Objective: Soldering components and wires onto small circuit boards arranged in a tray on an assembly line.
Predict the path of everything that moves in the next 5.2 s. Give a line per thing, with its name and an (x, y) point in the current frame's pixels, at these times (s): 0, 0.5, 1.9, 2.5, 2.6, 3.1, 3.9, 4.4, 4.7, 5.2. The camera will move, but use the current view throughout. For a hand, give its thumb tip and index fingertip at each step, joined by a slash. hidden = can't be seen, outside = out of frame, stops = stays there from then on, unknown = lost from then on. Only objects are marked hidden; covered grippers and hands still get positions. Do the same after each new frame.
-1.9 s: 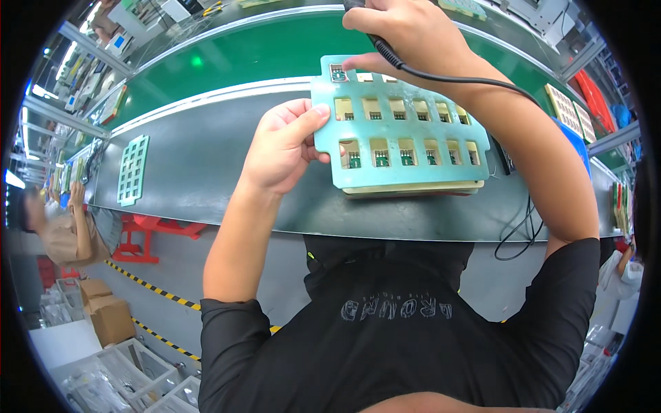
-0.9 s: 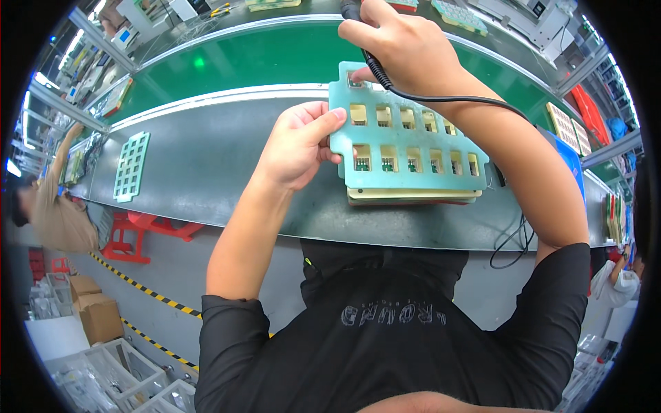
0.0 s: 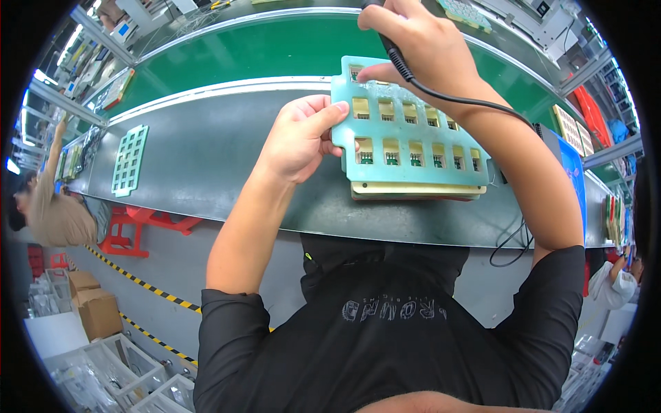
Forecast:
green perforated cover plate: (410, 125) (415, 127) (176, 105) (137, 152) (131, 160) stops
black soldering iron: (374, 12) (381, 26) hidden hidden hidden (577, 167) (564, 160) (558, 161) (558, 167) (557, 167)
small circuit board in white housing: (356, 74) (356, 74) (356, 74) (356, 74) (356, 74) (380, 83) (386, 88) (382, 81) (380, 90) (371, 93)
left hand: (344, 103)/(350, 112) (350, 104)/(357, 114) (149, 153)/(155, 145) (126, 165)/(114, 177) (147, 142)/(133, 143) (370, 99)/(359, 72) (359, 102)/(363, 74) (365, 96)/(371, 78) (363, 96)/(369, 82) (351, 92)/(366, 83)

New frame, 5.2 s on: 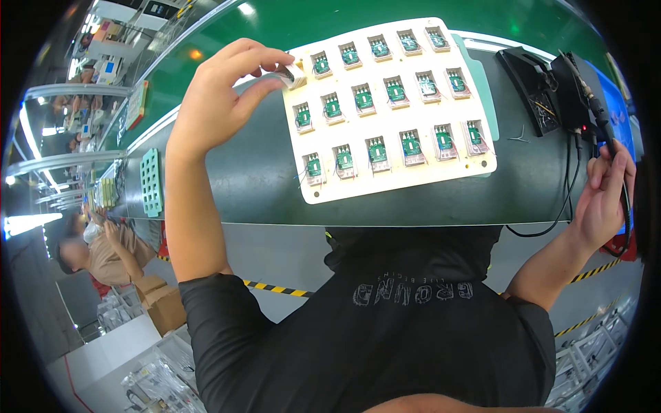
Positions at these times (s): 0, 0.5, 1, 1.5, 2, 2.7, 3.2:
black soldering iron: (601, 117) (598, 116) (599, 121) (596, 116) (596, 122) (596, 130) (601, 136)
cream tray of circuit boards: (382, 106) (382, 106) (382, 106) (382, 105) (372, 104) (373, 99) outside
small circuit board in white housing: (291, 74) (292, 75) (292, 75) (294, 75) (293, 61) (284, 56) outside
left hand: (277, 79)/(289, 61) (281, 74)/(268, 88) (269, 69)/(255, 86) (289, 119)/(301, 125) (274, 101)/(295, 97) (262, 92)/(294, 80) outside
right hand: (619, 163)/(612, 138) (617, 161)/(610, 137) (617, 165)/(610, 141) (618, 157)/(610, 135) (619, 163)/(610, 141) (614, 161)/(608, 142) (620, 177)/(613, 156)

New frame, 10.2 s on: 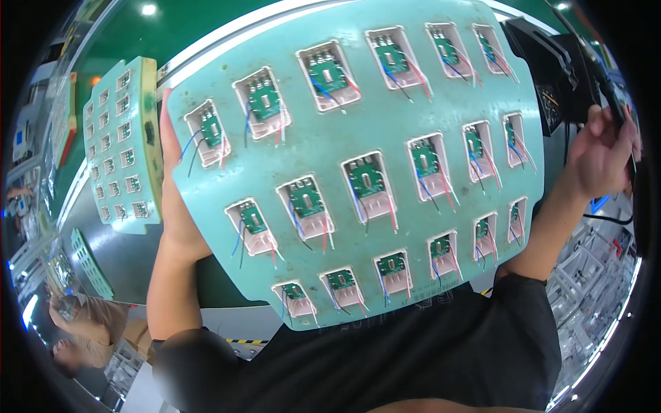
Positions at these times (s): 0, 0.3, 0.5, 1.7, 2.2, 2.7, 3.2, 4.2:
black soldering iron: (609, 93) (607, 88) (607, 90) hidden (558, 251) (539, 251) (535, 255) (517, 290)
green tray of wired circuit boards: (387, 170) (379, 162) (373, 161) (353, 166) (350, 170) hidden hidden hidden
left hand: (231, 146)/(188, 81) (233, 154)/(186, 91) (242, 160)/(187, 84) (272, 266)/(169, 83) (255, 264)/(167, 97) unknown

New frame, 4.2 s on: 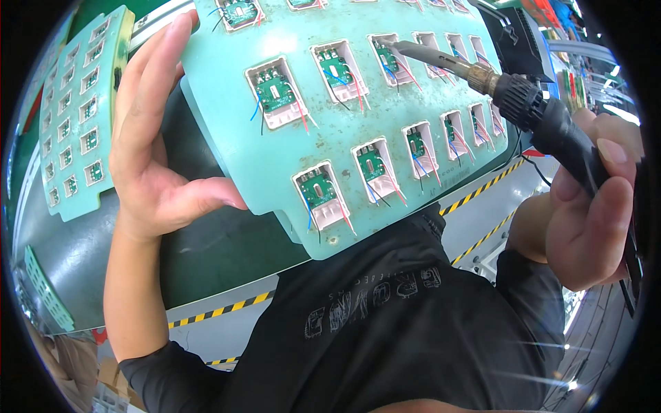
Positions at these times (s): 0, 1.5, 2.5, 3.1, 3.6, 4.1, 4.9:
black soldering iron: (531, 109) (519, 90) (509, 98) (575, 157) (555, 192) (543, 196) (510, 205)
green tray of wired circuit boards: hidden (358, 60) (358, 65) (375, 73) (361, 73) (352, 83) (304, 107)
right hand: (608, 195)/(575, 99) (631, 212)/(600, 126) unknown

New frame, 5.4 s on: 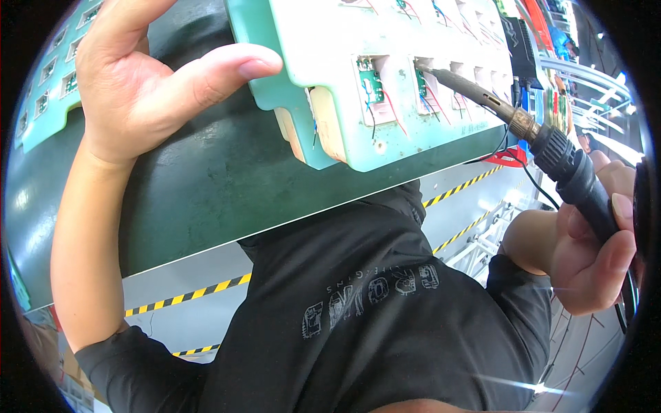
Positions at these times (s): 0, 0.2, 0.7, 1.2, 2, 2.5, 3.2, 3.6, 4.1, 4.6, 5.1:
black soldering iron: (562, 162) (564, 163) (569, 163) (563, 160) (561, 157) (560, 158) (561, 157) (572, 161) (560, 155) (572, 159) (596, 129)
green tray of wired circuit boards: (403, 29) (402, 29) (398, 29) (395, 28) (393, 33) (392, 35) (390, 34) (389, 31) (387, 28) (391, 26) (408, 18)
right hand: (619, 257)/(613, 205) (617, 258)/(613, 199) (622, 255)/(616, 207) (616, 250)/(606, 230) (620, 247)/(613, 201) (619, 238)/(604, 187) (616, 251)/(599, 206) (616, 251)/(604, 197) (634, 243)/(627, 171) (632, 251)/(628, 180) (621, 178)/(610, 163)

